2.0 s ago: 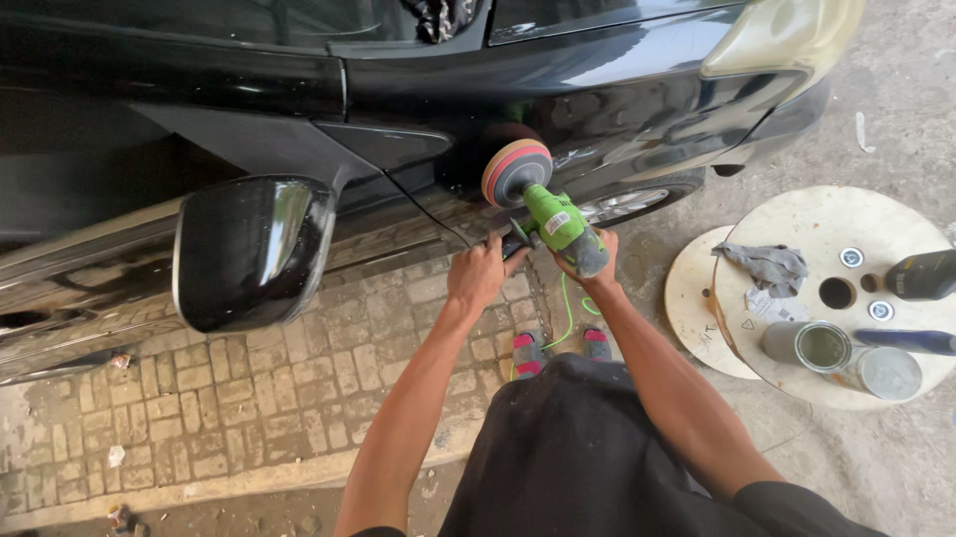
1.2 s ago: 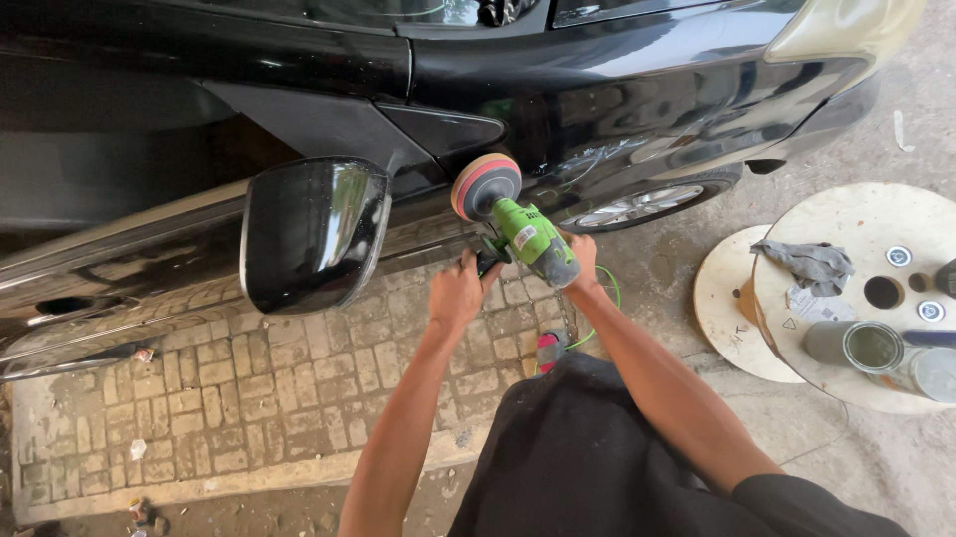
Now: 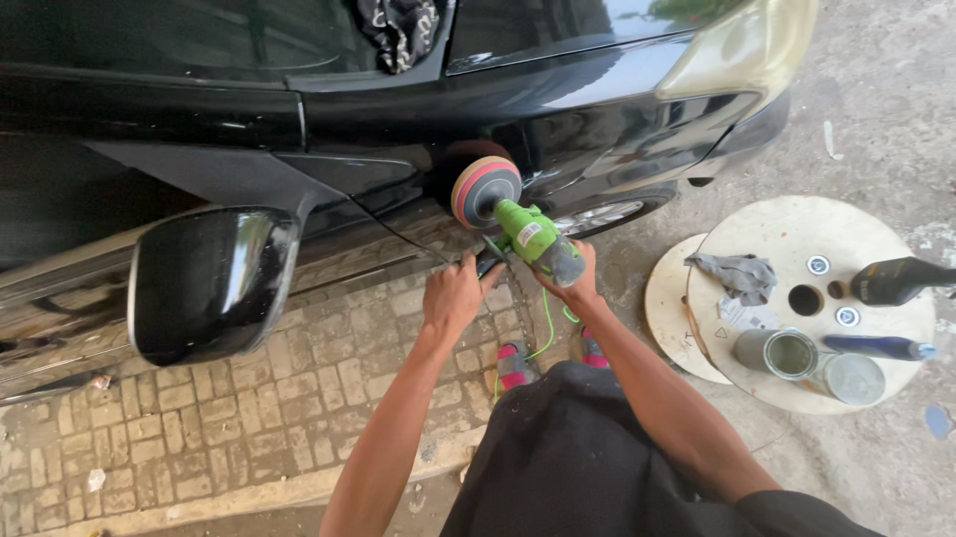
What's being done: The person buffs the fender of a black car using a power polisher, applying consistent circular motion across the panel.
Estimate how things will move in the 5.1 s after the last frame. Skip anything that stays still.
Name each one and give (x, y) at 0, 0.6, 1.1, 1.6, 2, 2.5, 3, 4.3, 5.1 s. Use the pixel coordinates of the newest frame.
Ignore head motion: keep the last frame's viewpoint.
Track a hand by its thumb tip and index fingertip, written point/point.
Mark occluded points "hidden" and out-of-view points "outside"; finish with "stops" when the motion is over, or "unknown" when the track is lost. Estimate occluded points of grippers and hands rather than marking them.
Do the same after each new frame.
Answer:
green power polisher with red pad: (517, 224) (639, 198) (627, 214) (529, 244) (458, 260) (446, 262) (482, 258) (521, 237) (530, 248)
left hand: (500, 269)/(470, 268) (622, 236)/(586, 222) (612, 249)/(579, 228) (511, 285)/(482, 275) (441, 306)/(414, 298) (432, 307)/(404, 299) (467, 298)/(439, 292) (500, 279)/(470, 265) (514, 286)/(484, 281)
right hand: (527, 262)/(542, 252) (631, 237)/(649, 217) (618, 251)/(635, 233) (535, 281)/(546, 273) (476, 298)/(482, 279) (464, 297)/(468, 271) (497, 293)/(503, 279) (527, 272)/(536, 264) (536, 280)/(544, 272)

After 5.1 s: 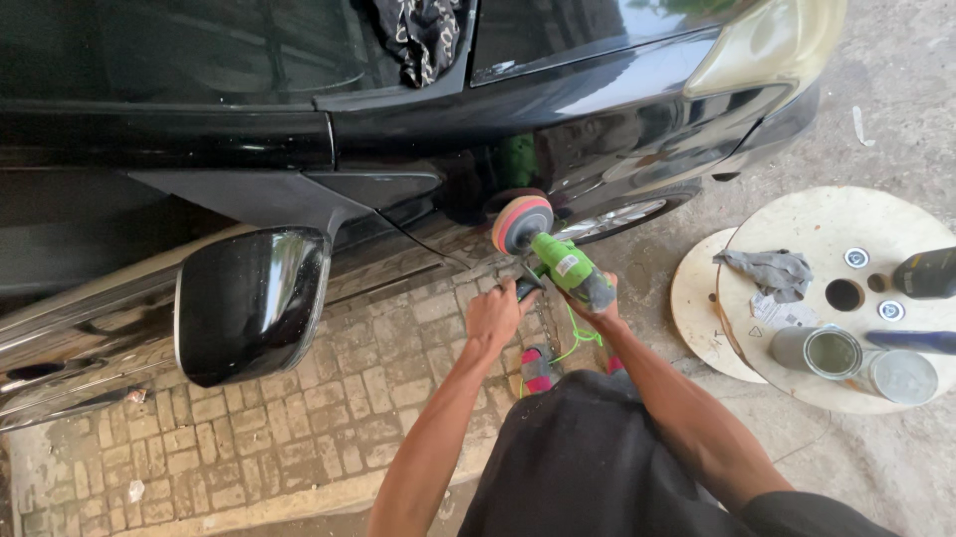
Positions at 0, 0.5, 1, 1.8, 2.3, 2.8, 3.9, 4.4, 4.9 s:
green power polisher with red pad: (551, 254) (583, 238) (560, 239) (596, 230) (606, 236) (611, 223) (577, 216) (452, 261) (434, 271)
left hand: (537, 293)/(506, 288) (566, 279)/(534, 264) (544, 279)/(512, 264) (580, 271)/(547, 253) (595, 272)/(563, 261) (602, 264)/(566, 252) (570, 264)/(539, 269) (456, 305)/(440, 308) (437, 315)/(428, 317)
right hand: (557, 286)/(566, 277) (581, 272)/(591, 261) (561, 271)/(569, 257) (587, 264)/(598, 240) (603, 272)/(611, 251) (607, 260)/(616, 234) (595, 252)/(602, 242) (489, 290)/(490, 263) (468, 303)/(469, 269)

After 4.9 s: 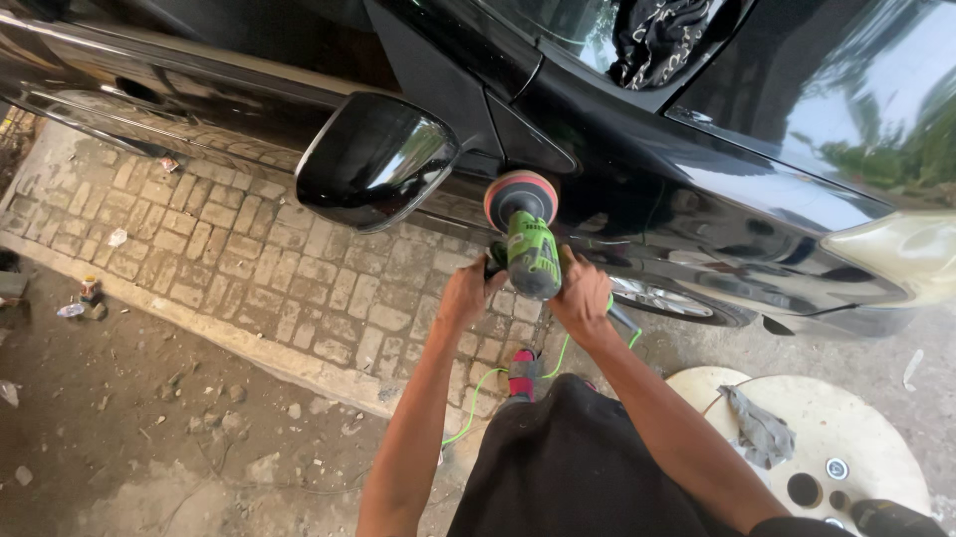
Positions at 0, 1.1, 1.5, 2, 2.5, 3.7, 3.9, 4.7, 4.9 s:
green power polisher with red pad: (527, 234) (580, 239) (686, 270) (725, 279) (717, 273) (700, 240) (712, 243) (788, 284) (735, 267)
left hand: (504, 271)/(492, 267) (553, 275)/(533, 269) (648, 300)/(620, 277) (683, 310)/(662, 280) (681, 304)/(651, 284) (675, 280)/(646, 257) (683, 283)/(645, 266) (760, 313)/(720, 290) (703, 300)/(667, 280)
right hand: (538, 279)/(558, 252) (595, 281)/(613, 267) (686, 312)/(711, 289) (715, 325)/(735, 308) (708, 315)/(726, 301) (698, 288)/(719, 271) (704, 291)/(718, 272) (753, 315)/(775, 304) (709, 302)/(723, 299)

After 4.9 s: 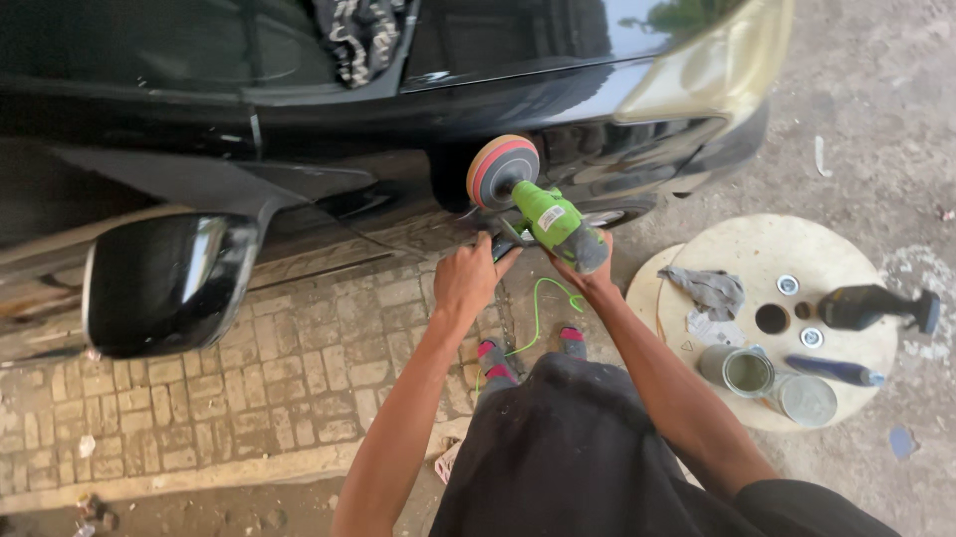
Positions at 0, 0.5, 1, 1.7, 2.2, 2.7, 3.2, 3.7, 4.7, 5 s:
green power polisher with red pad: (535, 203) (400, 231) (455, 217) (336, 210) (459, 187) (563, 171) (599, 166) (448, 189) (359, 239) (397, 244)
left hand: (518, 252)/(484, 250) (390, 283)/(362, 286) (427, 269)/(396, 255) (325, 271)/(302, 270) (437, 243)/(405, 239) (542, 221)/(502, 218) (577, 212)/(533, 214) (425, 244)/(390, 247) (366, 287)/(351, 283) (394, 292)/(380, 287)
right hand: (539, 242)/(551, 231) (431, 268)/(438, 238) (468, 259)/(482, 250) (376, 252)/(383, 224) (479, 235)/(501, 227) (564, 216)/(582, 189) (597, 212)/(618, 185) (462, 234)/(480, 219) (388, 272)/(398, 252) (426, 279)/(443, 262)

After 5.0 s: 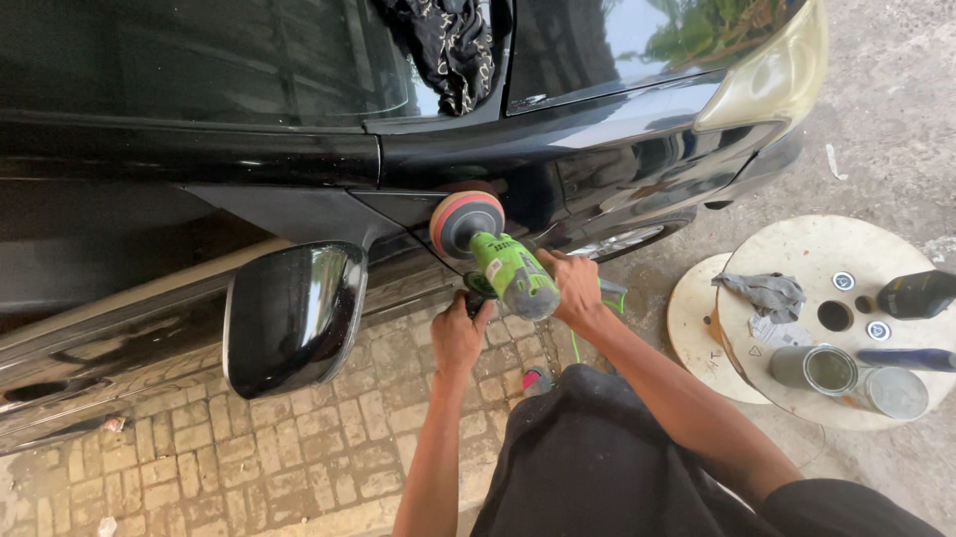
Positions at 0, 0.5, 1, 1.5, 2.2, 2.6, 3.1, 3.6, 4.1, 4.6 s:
green power polisher with red pad: (491, 254) (493, 255) (557, 241) (623, 216) (693, 190) (639, 195) (497, 223) (525, 198) (692, 157) (651, 152)
left hand: (491, 301)/(472, 299) (490, 304)/(467, 308) (551, 286)/(523, 289) (618, 256)/(584, 261) (694, 220)/(653, 209) (636, 236)/(597, 234) (490, 276)/(459, 279) (515, 254)/(478, 251) (678, 200)/(632, 205) (633, 194)/(589, 206)
right hand: (526, 285)/(541, 266) (528, 279)/(532, 261) (581, 284)/(587, 257) (627, 253)/(635, 246) (676, 232)/(690, 213) (635, 235)/(645, 217) (525, 258)/(528, 231) (546, 247)/(565, 238) (685, 205)/(703, 178) (649, 198)/(664, 166)

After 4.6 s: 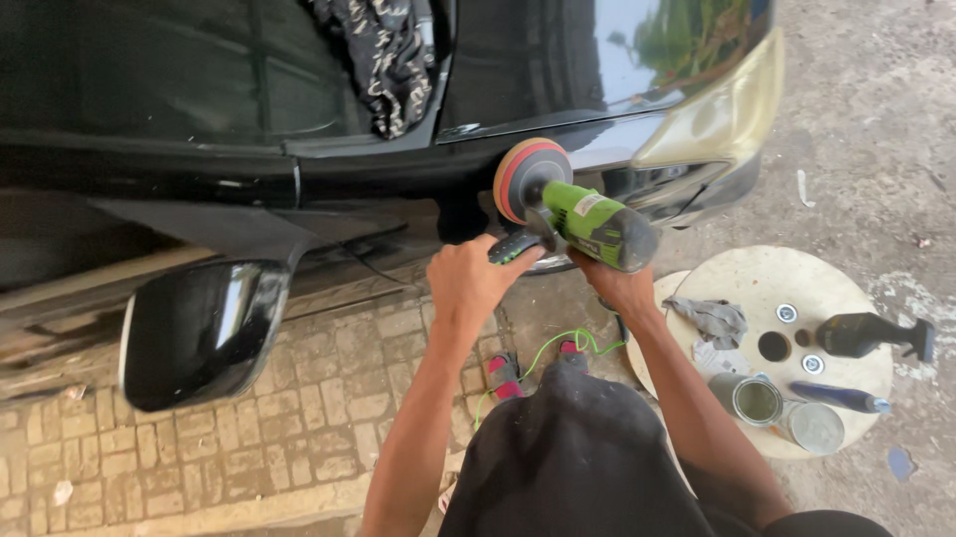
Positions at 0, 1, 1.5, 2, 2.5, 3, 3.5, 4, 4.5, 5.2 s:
green power polisher with red pad: (569, 204) (460, 197) (567, 177) (646, 163) (635, 147) (514, 153) (375, 200) (359, 247) (490, 228) (636, 191)
left hand: (541, 251)/(502, 254) (434, 252)/(385, 283) (545, 224)/(492, 255) (629, 200)/(578, 221) (605, 190)/(568, 191) (478, 212)/(450, 208) (343, 271)/(322, 264) (342, 320)/(318, 309) (458, 295)/(437, 285) (609, 233)/(580, 225)
right hand: (569, 248)/(587, 216) (507, 255)/(525, 226) (608, 231)/(618, 211) (680, 213)/(681, 207) (670, 193)/(668, 204) (559, 200)/(569, 200) (437, 243)/(453, 216) (420, 298)/(433, 256) (532, 286)/(549, 268) (655, 249)/(658, 248)

